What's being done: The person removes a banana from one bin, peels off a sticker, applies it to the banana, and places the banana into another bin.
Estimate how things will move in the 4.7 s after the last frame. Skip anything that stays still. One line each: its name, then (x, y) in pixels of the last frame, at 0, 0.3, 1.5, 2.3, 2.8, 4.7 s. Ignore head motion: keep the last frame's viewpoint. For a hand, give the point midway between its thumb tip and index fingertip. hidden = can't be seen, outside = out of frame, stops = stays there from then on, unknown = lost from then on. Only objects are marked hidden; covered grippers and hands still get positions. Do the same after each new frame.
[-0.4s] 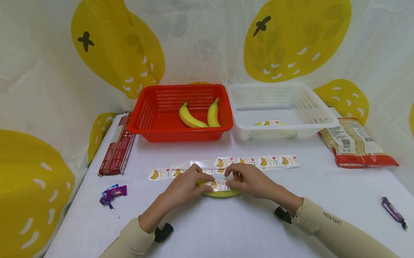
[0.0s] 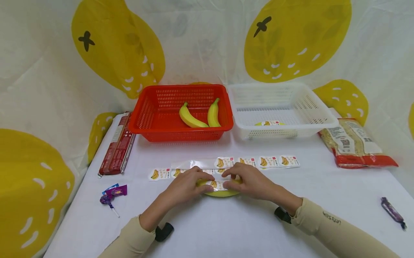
yellow banana: (221, 191) (220, 190) (222, 188) (230, 174) (262, 108) (269, 118)
white banana label sticker: (219, 185) (219, 185) (219, 185) (225, 172) (258, 106) (271, 116)
left hand: (218, 187) (218, 187) (216, 186) (221, 172) (253, 109) (242, 95)

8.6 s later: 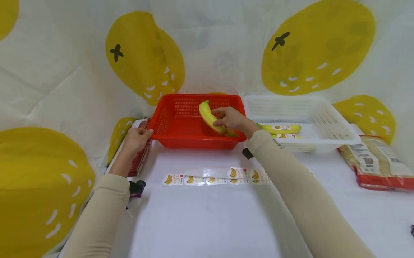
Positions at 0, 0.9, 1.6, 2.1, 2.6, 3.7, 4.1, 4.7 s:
yellow banana: (212, 121) (242, 196) (244, 199) (246, 199) (246, 199) stops
left hand: (155, 133) (155, 131) (154, 124) (222, 164) (227, 172) (231, 167) stops
right hand: (216, 118) (260, 198) (263, 203) (263, 202) (262, 202) (249, 161) (242, 166) (243, 167)

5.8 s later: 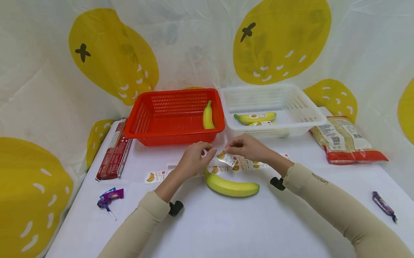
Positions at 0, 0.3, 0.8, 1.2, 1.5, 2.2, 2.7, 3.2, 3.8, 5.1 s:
white banana label sticker: (226, 158) (230, 162) (228, 160) (230, 164) (230, 171) (228, 183) stops
left hand: (220, 152) (227, 158) (225, 159) (227, 163) (227, 169) (224, 181) (224, 181) (225, 182) (224, 185) (223, 185)
right hand: (230, 153) (233, 156) (239, 162) (245, 170) (246, 177) (244, 189) (244, 189) (238, 188) (237, 191) (333, 117)

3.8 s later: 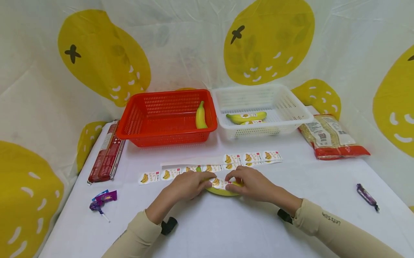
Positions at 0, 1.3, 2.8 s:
yellow banana: (222, 188) (223, 187) (240, 137)
white banana label sticker: (221, 183) (221, 183) (234, 136)
left hand: (217, 183) (217, 183) (231, 136)
right hand: (230, 188) (319, 114) (316, 117)

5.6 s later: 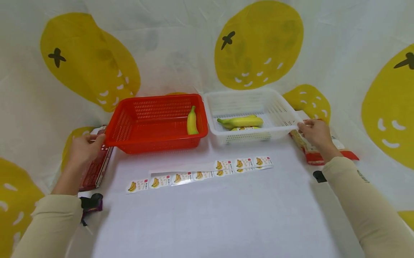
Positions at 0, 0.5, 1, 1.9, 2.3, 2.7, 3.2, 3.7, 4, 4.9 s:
yellow banana: (191, 123) (191, 123) (191, 123) (190, 121) (183, 124) (181, 124) (181, 117) (182, 121) (189, 162) (201, 202)

